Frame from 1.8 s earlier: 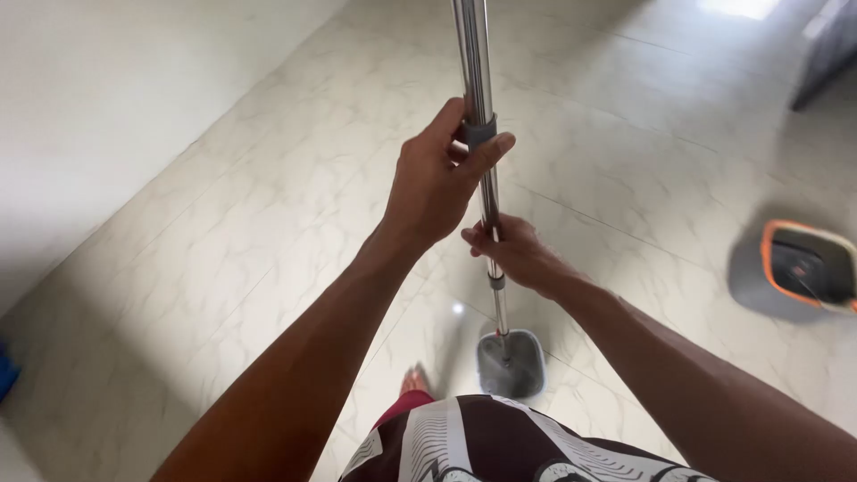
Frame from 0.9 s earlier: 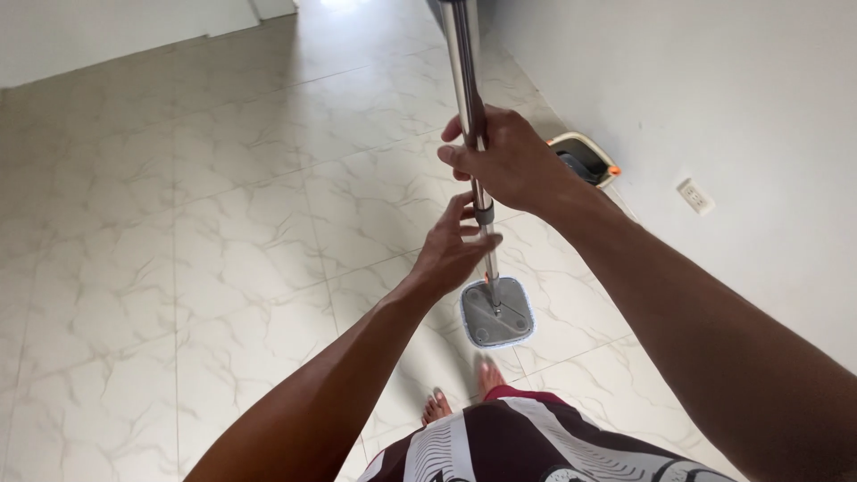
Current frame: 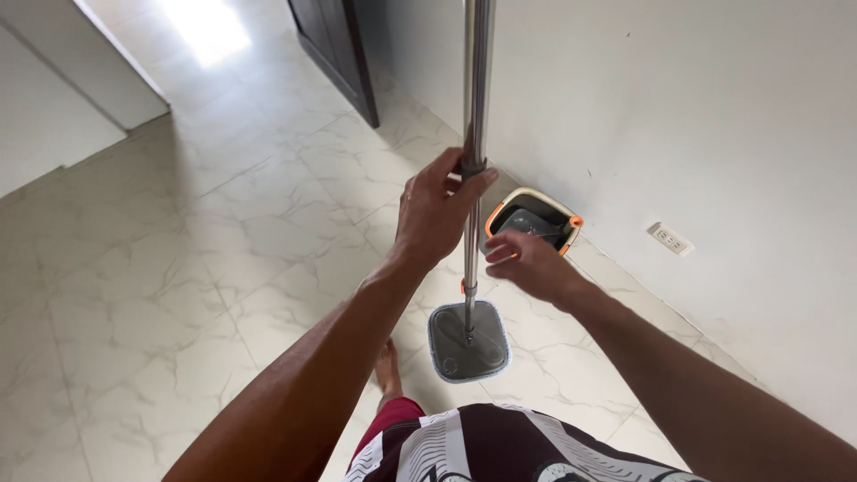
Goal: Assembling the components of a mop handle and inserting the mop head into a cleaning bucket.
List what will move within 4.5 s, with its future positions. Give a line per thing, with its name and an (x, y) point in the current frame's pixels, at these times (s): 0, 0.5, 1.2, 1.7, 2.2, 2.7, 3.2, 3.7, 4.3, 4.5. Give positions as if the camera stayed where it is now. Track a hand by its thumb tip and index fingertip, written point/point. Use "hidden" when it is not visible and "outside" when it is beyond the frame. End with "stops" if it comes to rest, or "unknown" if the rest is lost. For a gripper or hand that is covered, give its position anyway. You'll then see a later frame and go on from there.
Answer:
spin mop with steel handle and square gray head: (473, 214) (425, 70) (422, 1) outside outside outside outside outside outside outside
left hand: (492, 176)/(480, 174) outside outside outside outside outside outside outside outside outside
right hand: (490, 271)/(487, 251) (430, 150)/(436, 149) (415, 68)/(425, 59) (462, 26)/(474, 31) outside outside outside outside outside outside

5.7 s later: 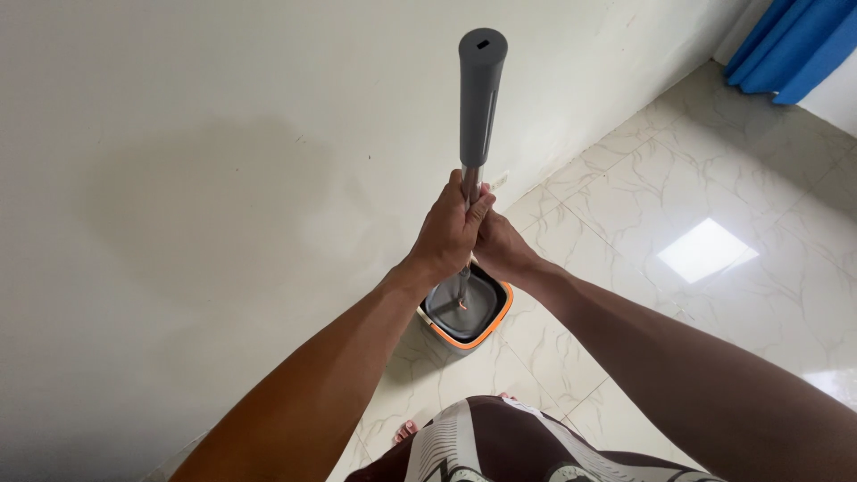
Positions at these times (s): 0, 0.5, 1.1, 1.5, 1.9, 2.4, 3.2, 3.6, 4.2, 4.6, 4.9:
spin mop with steel handle and square gray head: (470, 214) (486, 207) (483, 209) (476, 207) (475, 205) (473, 214) (482, 225) (480, 214) (474, 191) (470, 193) (468, 200)
left hand: (489, 194)/(479, 189) (520, 162)/(512, 160) outside/(522, 32) (528, 46)/(515, 51) (505, 149)/(494, 152) (499, 170)/(493, 166) (520, 140)/(510, 142) (526, 39)/(529, 27) (504, 78)/(504, 57) (490, 127)/(487, 111) (483, 192)/(479, 176)
right hand: (456, 224)/(455, 199) (480, 193)/(472, 177) (475, 39)/(468, 50) (475, 81)/(460, 78) (468, 164)/(455, 163) (456, 189)/(454, 189) (478, 183)/(466, 163) (474, 77)/(467, 60) (476, 102)/(465, 106) (467, 140)/(460, 151) (465, 205)/(457, 191)

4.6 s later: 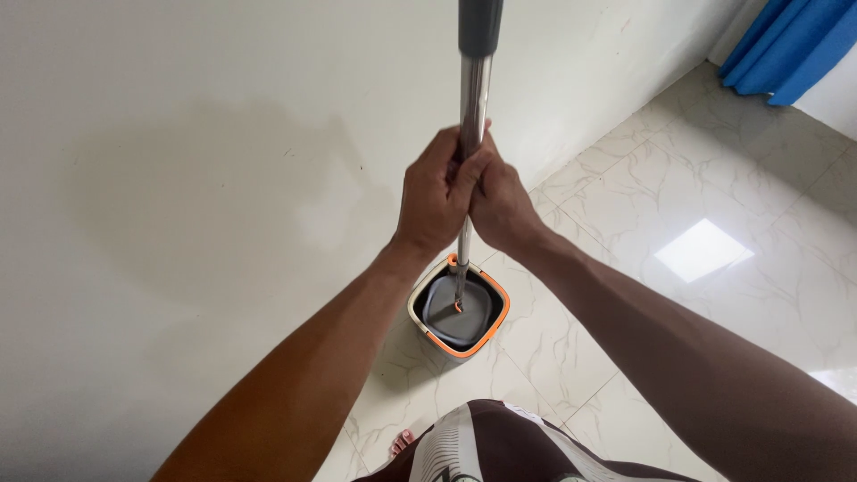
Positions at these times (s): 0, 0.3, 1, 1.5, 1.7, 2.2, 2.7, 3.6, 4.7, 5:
spin mop with steel handle and square gray head: (466, 214) (465, 219) (476, 238) (477, 231) (475, 228) (475, 238) (471, 243) (476, 237) (480, 248) (479, 245)
left hand: (487, 149)/(484, 131) (480, 213)/(475, 195) (499, 178)/(496, 156) (512, 102)/(512, 79) (505, 114)/(502, 96) (496, 195)/(490, 171) (486, 248)/(480, 231) (516, 123)/(512, 97) (492, 270)/(491, 243) (486, 266)/(490, 234)
right hand: (463, 158)/(455, 168) (461, 222)/(453, 208) (477, 193)/(468, 186) (486, 125)/(476, 123) (473, 131)/(465, 142) (470, 201)/(462, 206) (461, 255)/(454, 241) (480, 150)/(471, 135) (463, 271)/(459, 261) (464, 269)/(457, 257)

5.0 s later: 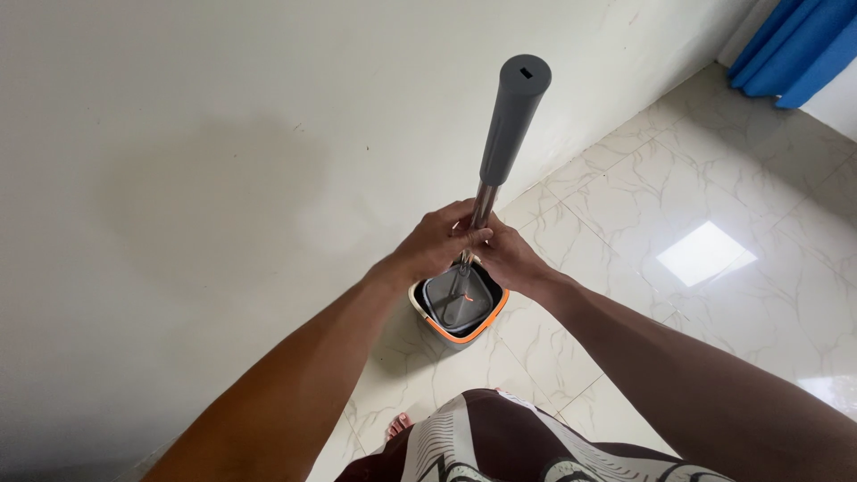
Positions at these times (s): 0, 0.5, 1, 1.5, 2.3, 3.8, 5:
spin mop with steel handle and square gray head: (482, 214) (474, 194) (470, 191) (472, 202) (474, 206) (458, 201) (475, 203)
left hand: (489, 232)/(493, 204) (511, 97)/(517, 67) (508, 88)/(507, 73) (493, 178)/(492, 159) (487, 209)/(484, 195) (474, 169)/(472, 159) (506, 117)/(502, 107)
right hand: (467, 237)/(460, 227) (469, 130)/(470, 114) (479, 111)/(473, 107) (472, 191)/(463, 184) (463, 217)/(461, 210) (457, 188)/(449, 189) (483, 150)/(478, 141)

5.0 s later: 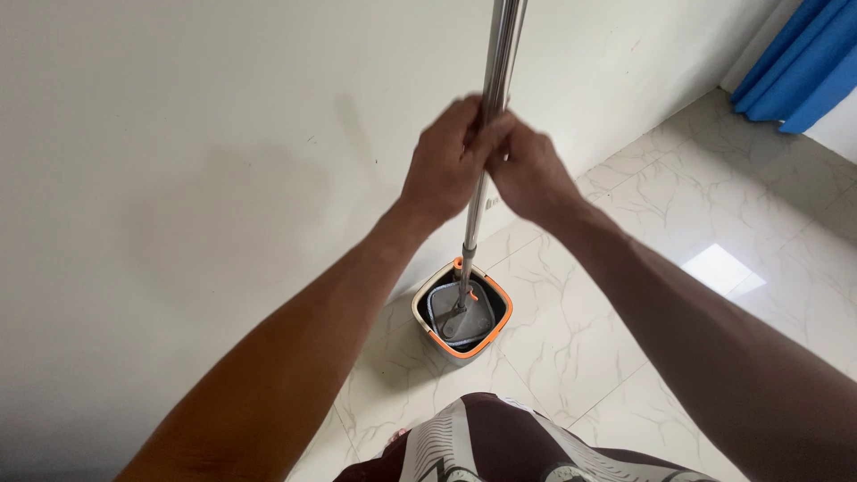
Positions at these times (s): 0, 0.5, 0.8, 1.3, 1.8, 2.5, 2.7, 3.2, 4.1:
spin mop with steel handle and square gray head: (477, 204) (483, 191) (482, 196) (484, 221) (508, 223) (501, 200) (485, 199) (539, 174) (687, 202)
left hand: (506, 121)/(502, 112) (509, 118)/(508, 105) (503, 156)/(501, 142) (492, 236)/(490, 228) (490, 244)/(484, 214) (503, 228)/(496, 221) (503, 225)/(496, 227) (563, 123)/(544, 135) (721, 178)/(694, 180)
right hand: (485, 154)/(481, 146) (488, 138)/(478, 144) (483, 168)/(475, 172) (476, 244)/(468, 229) (489, 236)/(489, 233) (503, 109)/(503, 114) (528, 148)/(514, 141) (512, 244)/(522, 216) (659, 222)/(664, 211)

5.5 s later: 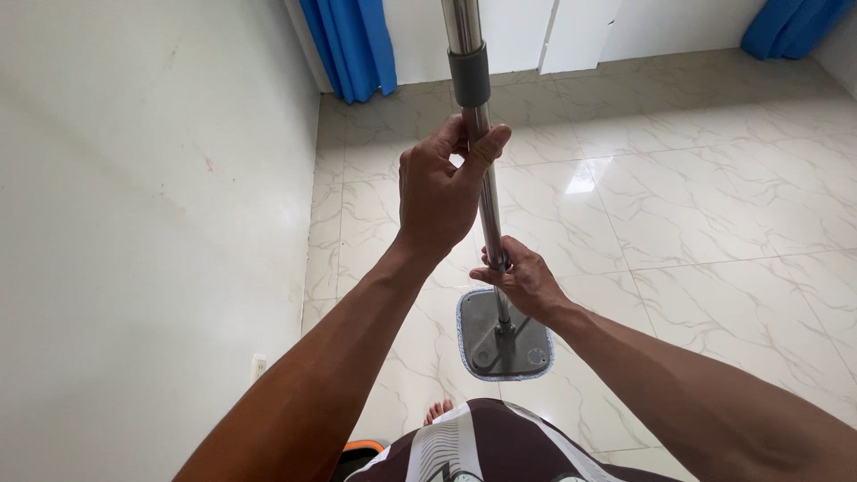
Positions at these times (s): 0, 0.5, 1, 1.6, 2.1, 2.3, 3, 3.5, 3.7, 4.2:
spin mop with steel handle and square gray head: (489, 201) (437, 140) (449, 80) outside outside outside outside outside outside outside
left hand: (507, 134)/(500, 140) (452, 99)/(443, 109) (448, 67)/(434, 62) outside outside outside outside outside outside outside
right hand: (471, 272)/(487, 261) (462, 165)/(468, 137) (428, 23)/(431, 20) (454, 51)/(451, 46) (486, 4)/(485, 2) outside outside outside outside outside

